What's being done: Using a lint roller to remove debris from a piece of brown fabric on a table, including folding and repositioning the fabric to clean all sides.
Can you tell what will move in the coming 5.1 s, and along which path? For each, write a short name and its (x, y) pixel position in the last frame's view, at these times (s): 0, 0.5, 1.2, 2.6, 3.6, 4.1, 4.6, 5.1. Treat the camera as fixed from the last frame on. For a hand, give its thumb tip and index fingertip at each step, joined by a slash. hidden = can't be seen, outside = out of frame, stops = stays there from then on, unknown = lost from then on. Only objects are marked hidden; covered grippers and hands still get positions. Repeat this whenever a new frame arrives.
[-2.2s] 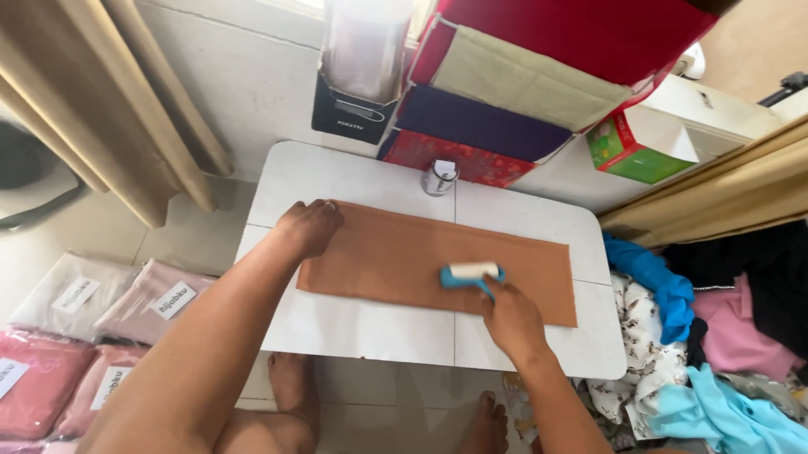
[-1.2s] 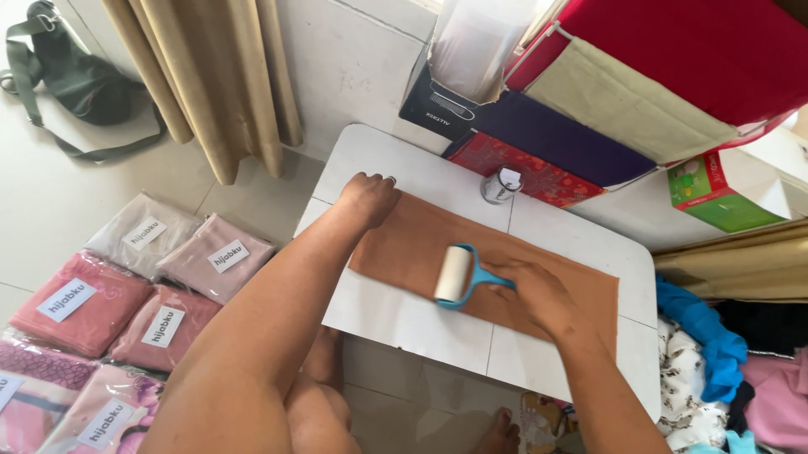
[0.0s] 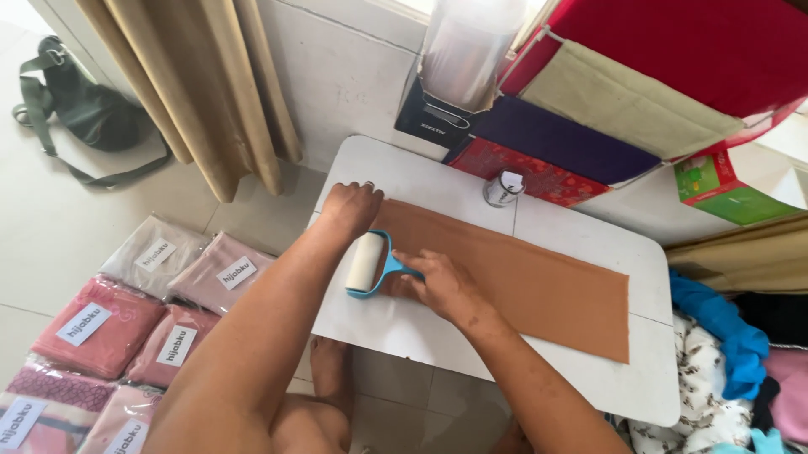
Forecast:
blue-handled lint roller: (375, 265) (460, 284) (382, 250) (619, 291) (785, 197) stops
left hand: (362, 204)/(370, 202) (366, 270)/(400, 229) (390, 196)/(404, 190) (390, 253)/(405, 219) (444, 256)/(452, 230) (423, 235)/(419, 216) (492, 279)/(476, 248) (608, 280)/(582, 250)
right hand: (406, 283)/(397, 263) (490, 299)/(479, 278) (411, 260)/(401, 240) (649, 303)/(637, 281) (790, 216)/outside (663, 260)/(686, 260) (610, 292)/(619, 303) (624, 293)/(618, 299)

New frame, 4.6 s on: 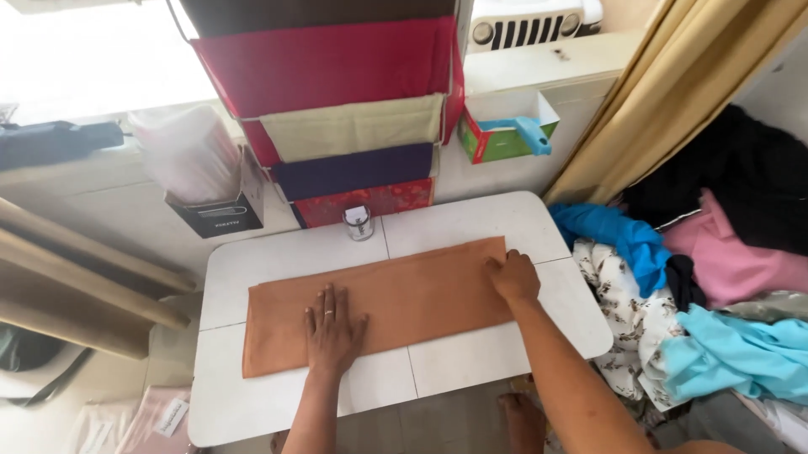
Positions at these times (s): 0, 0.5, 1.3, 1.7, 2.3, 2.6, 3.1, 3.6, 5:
blue-handled lint roller: (518, 129) (518, 129) (518, 129) (518, 129) (518, 129) (518, 129) (508, 129) (499, 130) (358, 283)
brown fabric: (385, 304) (381, 309) (328, 317) (315, 313) stops
left hand: (363, 317)/(342, 295) (449, 265)/(426, 247) (353, 258)/(370, 254) (344, 285)/(341, 281) (355, 300)/(349, 279) (367, 308)/(350, 282) (301, 293)/(296, 268) (272, 341)/(282, 320) (319, 340)/(324, 325)
right hand: (486, 263)/(507, 265) (494, 258)/(501, 263) (381, 272)/(385, 261) (377, 274)/(381, 262) (364, 307)/(375, 271) (366, 307)/(370, 273) (446, 157)/(475, 134) (511, 145)/(522, 110) (390, 272)/(371, 268)

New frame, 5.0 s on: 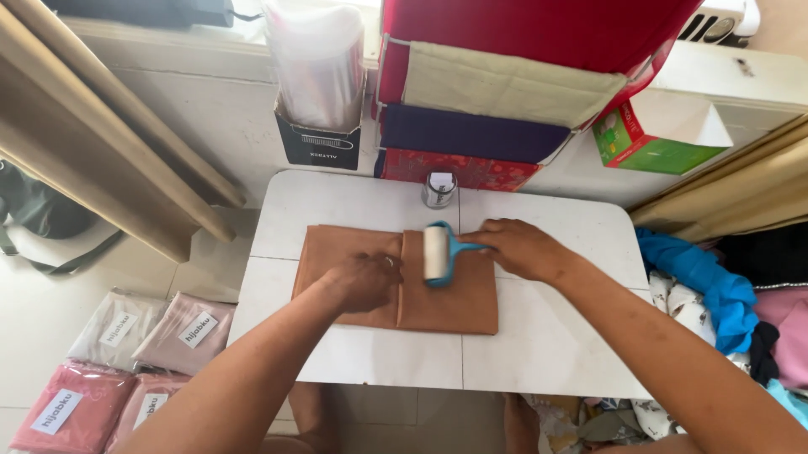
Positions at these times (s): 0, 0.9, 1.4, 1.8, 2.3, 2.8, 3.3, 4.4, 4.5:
blue-handled lint roller: (446, 252) (513, 214) (701, 95) (673, 102) (687, 139) stops
brown fabric: (396, 280) (396, 280) (396, 280) (396, 280) (396, 280) (393, 274) (420, 270) (438, 282) (421, 277)
left hand: (386, 296)/(392, 282) (397, 278)/(392, 246) (402, 254)/(406, 236) (342, 292)/(358, 270) (349, 261)/(361, 258) (345, 280)/(361, 257) (350, 279)/(365, 250) (498, 245)/(487, 229) (449, 235)/(450, 219)
right hand: (485, 251)/(463, 240) (576, 221)/(549, 196) (729, 118)/(746, 88) (712, 119)/(728, 96) (690, 136)/(721, 120) (400, 269)/(431, 253) (512, 252)/(509, 245) (535, 261)/(534, 250) (498, 259)/(499, 245)

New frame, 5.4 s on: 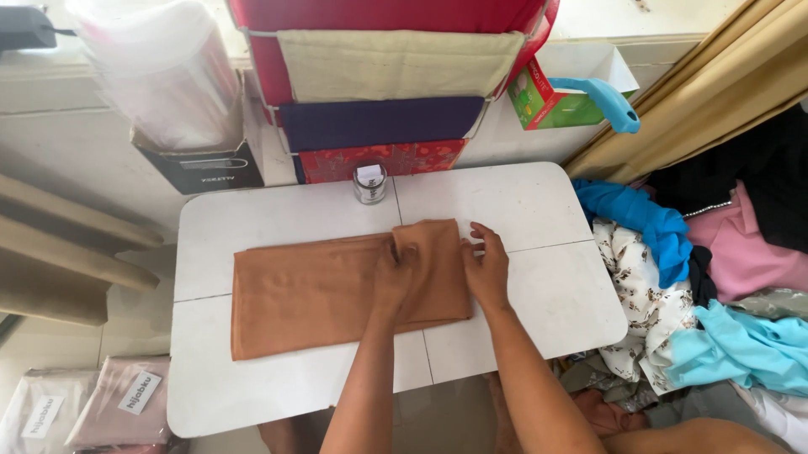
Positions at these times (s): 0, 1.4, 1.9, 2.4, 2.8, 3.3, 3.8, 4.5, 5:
blue-handled lint roller: (597, 95) (597, 95) (597, 95) (597, 95) (597, 95) (597, 95) (584, 82) (463, 271) (452, 277)
left hand: (412, 248)/(401, 245) (410, 272)/(379, 261) (405, 280)/(378, 265) (383, 255)/(388, 233) (415, 274)/(417, 241) (398, 311)/(397, 237) (354, 308)/(367, 281) (369, 333)/(390, 308) (385, 348)/(404, 308)
right hand: (461, 245)/(468, 224) (422, 260)/(430, 222) (417, 266)/(422, 234) (415, 272)/(421, 232) (422, 267)/(426, 231) (441, 219)/(461, 175) (599, 110)/(609, 58) (491, 284)/(488, 262) (482, 282)/(479, 265)

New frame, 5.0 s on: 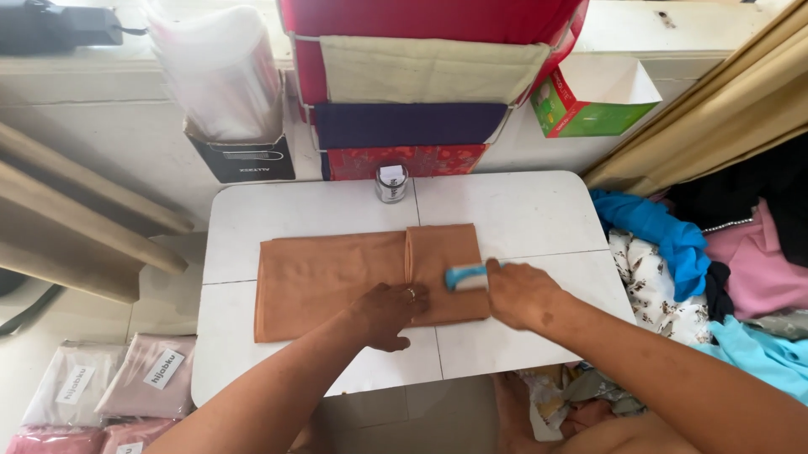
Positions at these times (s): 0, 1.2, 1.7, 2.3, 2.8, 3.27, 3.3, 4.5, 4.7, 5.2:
blue-handled lint roller: (471, 277) (445, 285) (455, 287) (436, 293) (443, 296) (433, 299) (436, 299) (462, 280) (439, 287) (664, 58)
right hand: (501, 284)/(497, 267) (498, 277)/(458, 274) (504, 278)/(464, 283) (486, 294)/(452, 286) (495, 297)/(462, 287) (479, 295)/(446, 291) (482, 289)/(452, 284) (513, 277)/(476, 270) (490, 277)/(453, 271) (705, 80)/(708, 33)

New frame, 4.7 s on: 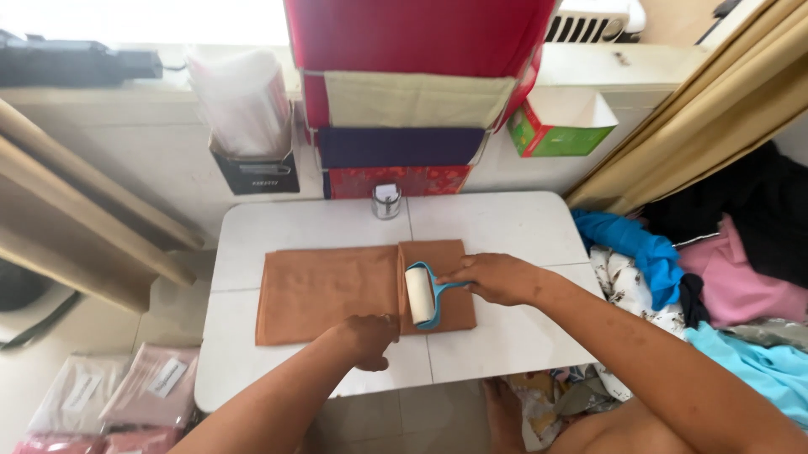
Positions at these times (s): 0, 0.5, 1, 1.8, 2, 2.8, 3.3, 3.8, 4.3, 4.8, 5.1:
blue-handled lint roller: (428, 294) (617, 97) (585, 128) (585, 128) (585, 128) (585, 128) (585, 128) (585, 128) (585, 128) (585, 128) (599, 100)
brown fabric: (366, 291) (366, 291) (366, 291) (378, 288) (402, 292) (407, 298) stops
left hand: (378, 362)/(391, 340) (337, 343)/(351, 327) (323, 324)/(337, 302) (466, 276)/(430, 249) (477, 271)/(448, 250) (405, 274)/(393, 263) (420, 292)/(407, 263) (420, 298)/(402, 264) (430, 329)/(416, 273) (366, 287)/(366, 258) (382, 312)/(389, 275)
right hand: (475, 285)/(442, 279) (648, 115)/(650, 78) (527, 222)/(536, 211) (463, 268)/(464, 264) (481, 258)/(482, 252) (427, 277)/(432, 262) (425, 289)/(430, 259) (430, 291)/(439, 258) (439, 299)/(449, 262) (579, 123)/(628, 90) (615, 124)/(630, 95)

